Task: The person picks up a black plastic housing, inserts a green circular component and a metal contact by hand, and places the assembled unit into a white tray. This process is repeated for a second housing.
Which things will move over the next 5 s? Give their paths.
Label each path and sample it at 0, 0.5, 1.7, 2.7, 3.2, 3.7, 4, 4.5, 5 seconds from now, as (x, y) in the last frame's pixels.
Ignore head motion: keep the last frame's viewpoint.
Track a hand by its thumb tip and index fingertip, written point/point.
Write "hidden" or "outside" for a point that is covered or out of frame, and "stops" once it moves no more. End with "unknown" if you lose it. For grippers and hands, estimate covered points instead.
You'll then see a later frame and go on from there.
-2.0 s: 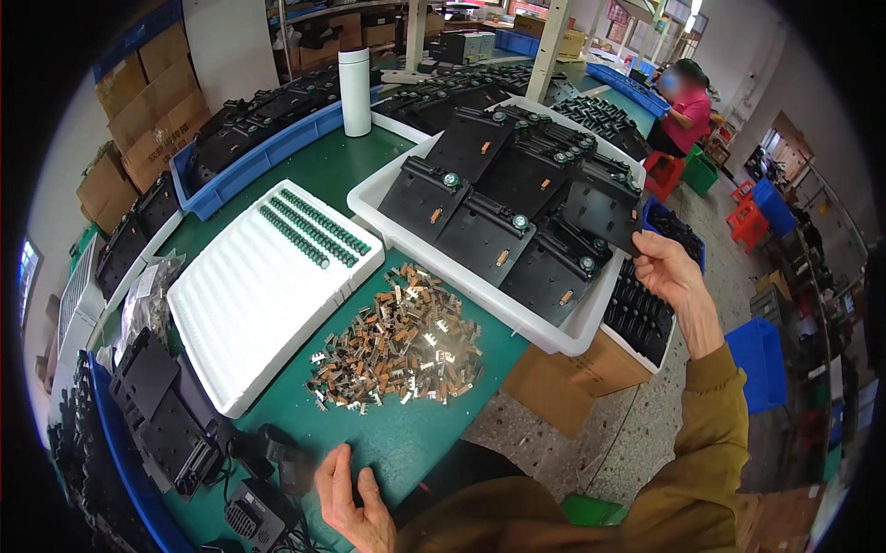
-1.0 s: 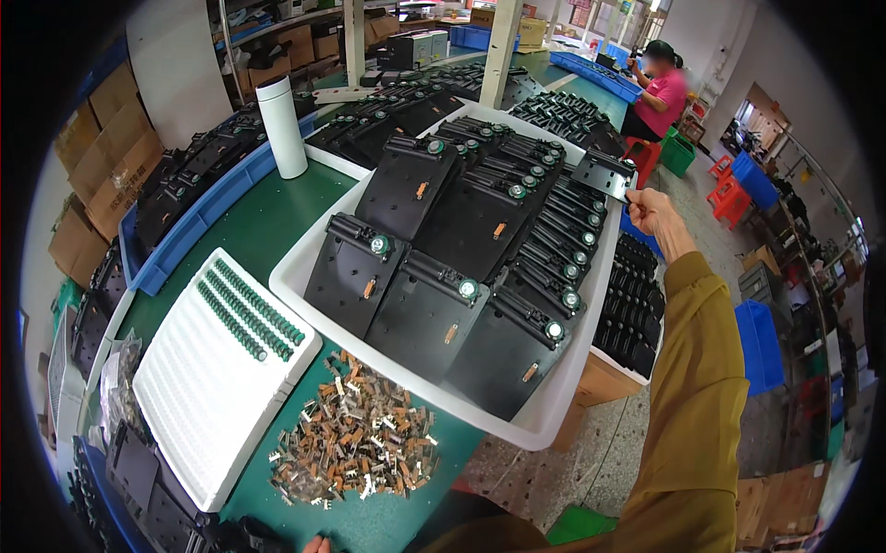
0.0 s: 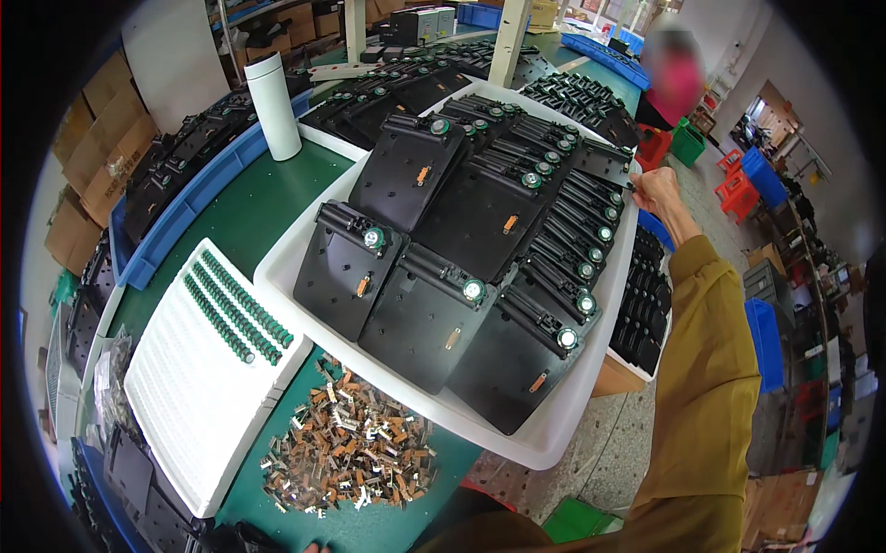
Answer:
black plastic housing: (127, 466) (127, 466) (102, 472) (359, 549) outside outside outside outside outside
green circular component: (248, 357) (248, 357) (248, 357) (248, 357) (248, 357) (239, 352) (252, 349) (301, 541) (331, 538)
left hand: outside/(325, 551) (359, 552)/(345, 539) (377, 544)/(356, 533) (349, 546)/(332, 534) (356, 552)/(342, 538) (351, 549)/(336, 537) stops
right hand: (629, 171)/(635, 184) (601, 119)/(594, 98) (111, 445)/(108, 420) outside (270, 323)/(265, 319) (263, 326)/(262, 316) (270, 325)/(264, 313) (330, 505)/(315, 497) (362, 512)/(348, 506)

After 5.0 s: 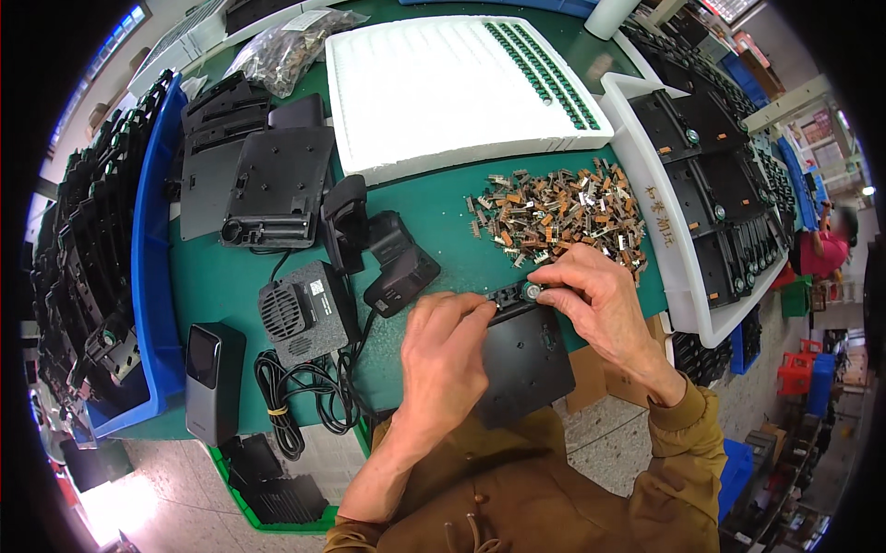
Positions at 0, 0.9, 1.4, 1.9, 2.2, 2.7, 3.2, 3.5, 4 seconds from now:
small orange metal contact: hidden hidden hidden hidden hidden (606, 309) (598, 319) (581, 332) (548, 338)
right hand: (544, 297)/(540, 281) (550, 298)/(534, 284) (548, 301)/(538, 285) (596, 293)/(591, 274) (624, 339)/(625, 319) (614, 318)/(618, 308) (606, 329)/(614, 322) (585, 343)/(582, 324) (552, 349)/(556, 345)

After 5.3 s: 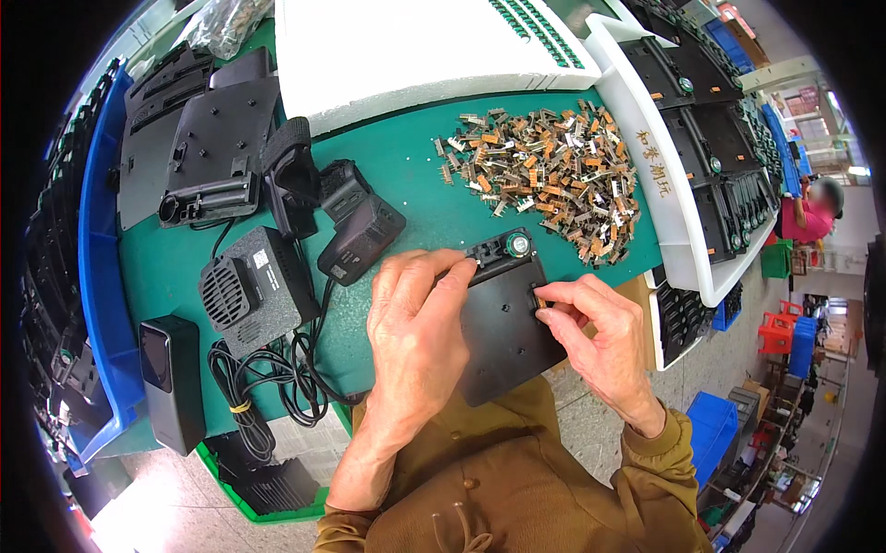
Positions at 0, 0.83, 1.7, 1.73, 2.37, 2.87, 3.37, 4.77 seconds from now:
black plastic housing: hidden (501, 319) (757, 228) (763, 230) (755, 195) (753, 195) hidden hidden
black plastic housing: (219, 152) (219, 152) (219, 152) (219, 152) (219, 152) (219, 152) (219, 152) (189, 82)
green circular component: hidden (513, 242) (784, 228) (791, 228) hidden hidden hidden hidden
small orange metal contact: (540, 301) (534, 300) (774, 251) (778, 252) hidden hidden hidden hidden
right hand: (544, 315)/(540, 295) (553, 341)/(553, 313) (769, 273)/(769, 263) (770, 269)/(771, 261) (761, 221)/(765, 227) (763, 219)/(764, 227) (799, 183)/(799, 170) (255, 8)/(264, 2)

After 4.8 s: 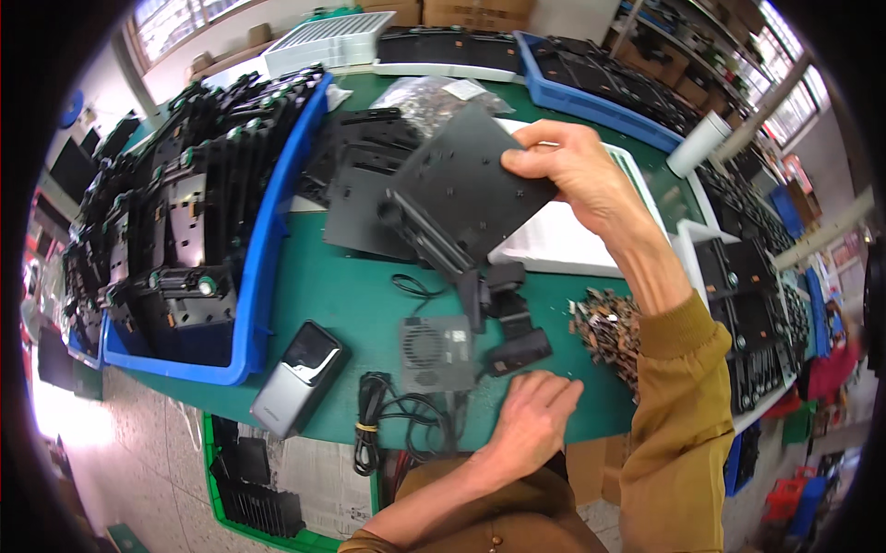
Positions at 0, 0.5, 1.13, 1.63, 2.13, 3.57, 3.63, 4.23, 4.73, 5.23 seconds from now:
black plastic housing: (468, 191) (604, 427) (583, 418) (581, 415) (583, 415) hidden hidden (581, 422) stops
green circular component: (637, 236) (637, 236) (637, 236) (629, 228) (639, 226) (593, 374) stops
left hand: (570, 409)/(581, 385) (539, 381)/(548, 358) (548, 396)/(568, 373) (551, 401)/(571, 375) (552, 402)/(573, 377) unknown
right hand: (513, 161)/(512, 154) (626, 461)/(628, 428) (595, 490)/(591, 487) (633, 237)/(632, 229) (643, 230)/(643, 223) (600, 383)/(598, 368) (599, 384)/(598, 370) (634, 392)/(637, 371) (647, 427)/(653, 410) (639, 426)/(647, 412)

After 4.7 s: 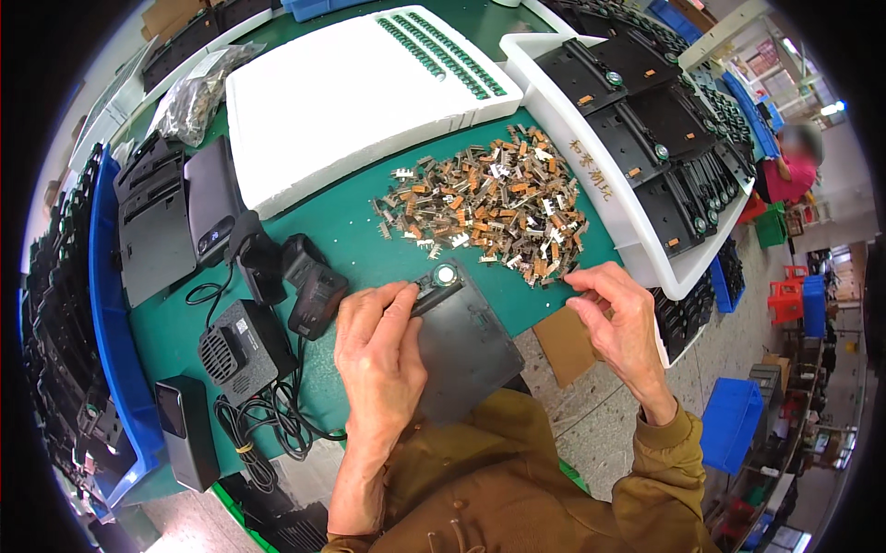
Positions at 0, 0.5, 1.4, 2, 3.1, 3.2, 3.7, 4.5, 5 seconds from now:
black plastic housing: (460, 343) (460, 342) (460, 341) (457, 342) (456, 341) (457, 341) (465, 342) (641, 285) (732, 184)
small orange metal contact: (563, 278) (556, 291) (532, 315) (491, 319) (490, 320) (491, 319) (487, 318) (682, 276) (751, 205)
right hand: (573, 303)/(569, 280) (562, 305)/(563, 284) (540, 325)/(524, 304) (502, 328)/(485, 313) (501, 328)/(482, 313) (506, 328)/(485, 312) (520, 338)/(512, 306) (694, 316)/(689, 281) (745, 211)/(748, 207)

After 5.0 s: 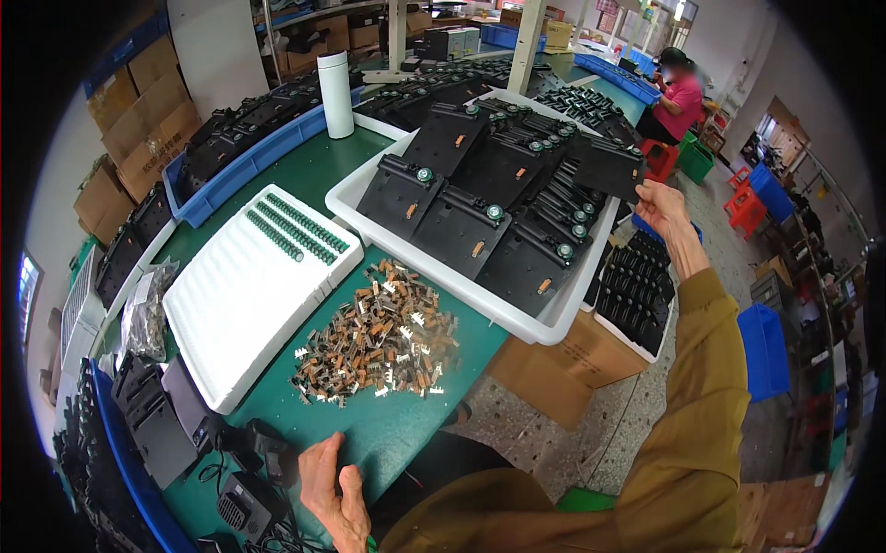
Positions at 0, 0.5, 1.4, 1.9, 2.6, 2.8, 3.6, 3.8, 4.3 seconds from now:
black plastic housing: (163, 442) (163, 442) (163, 442) (163, 442) (176, 423) (178, 425) (126, 408) (172, 385) (356, 454)
small orange metal contact: (635, 174) (618, 167) hidden hidden hidden hidden hidden hidden hidden
left hand: (355, 462)/(335, 438) (350, 463)/(334, 445) (385, 458)/(358, 435) (398, 447)/(368, 424) (416, 445)/(397, 420) (417, 445)/(397, 421) (395, 437)/(373, 418) (380, 437)/(354, 421) (448, 484)/(330, 428)
right hand: (632, 184)/(635, 177) (615, 178)/(618, 174) (623, 163)/(624, 151) (230, 390)/(216, 375) (190, 434)/(147, 381) (191, 430)/(148, 377) (116, 399)/(109, 376) (155, 362)/(124, 319) (359, 500)/(315, 425)

